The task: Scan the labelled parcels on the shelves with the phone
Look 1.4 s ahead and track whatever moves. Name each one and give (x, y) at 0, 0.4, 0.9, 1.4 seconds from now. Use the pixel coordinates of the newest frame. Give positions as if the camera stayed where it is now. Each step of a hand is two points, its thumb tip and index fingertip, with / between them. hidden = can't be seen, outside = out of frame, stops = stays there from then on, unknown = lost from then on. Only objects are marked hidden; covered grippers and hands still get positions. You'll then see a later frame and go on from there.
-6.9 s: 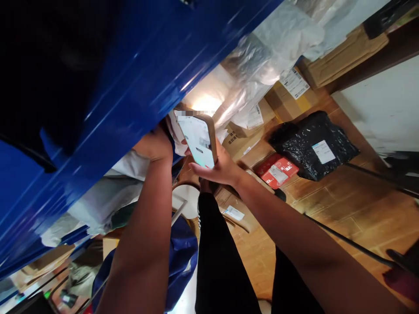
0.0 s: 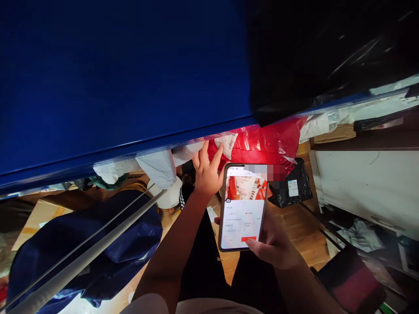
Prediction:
smartphone: (244, 208) (289, 208) (318, 202) (307, 185)
red plastic parcel: (262, 147) (262, 151) (261, 138) (259, 126)
left hand: (227, 162)/(223, 146) (254, 181)/(239, 152) unknown
right hand: (248, 239)/(241, 193) (288, 239)/(288, 194) (345, 230)/(311, 187) (329, 205)/(303, 172)

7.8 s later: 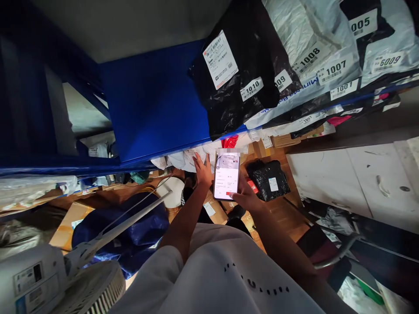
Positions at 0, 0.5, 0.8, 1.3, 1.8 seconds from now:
smartphone: (227, 175) (242, 172) (242, 177) (230, 179) (218, 175)
white plastic parcel: (193, 158) (202, 153) (208, 150) stops
right hand: (228, 195)/(229, 168) (241, 188)/(243, 167) (243, 189)/(242, 172) (231, 191)/(231, 175) (221, 188)/(218, 173)

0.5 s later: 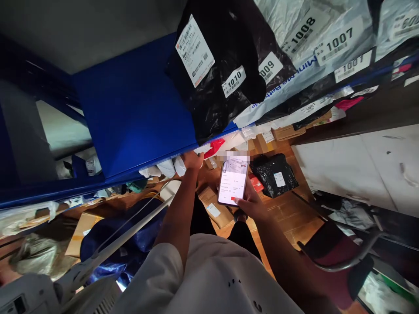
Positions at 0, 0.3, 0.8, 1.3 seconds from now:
smartphone: (233, 180) (237, 181) (226, 184) (211, 182)
right hand: (233, 199)/(234, 173) (239, 196)/(237, 176) (227, 197)/(226, 179) (215, 197)/(211, 179)

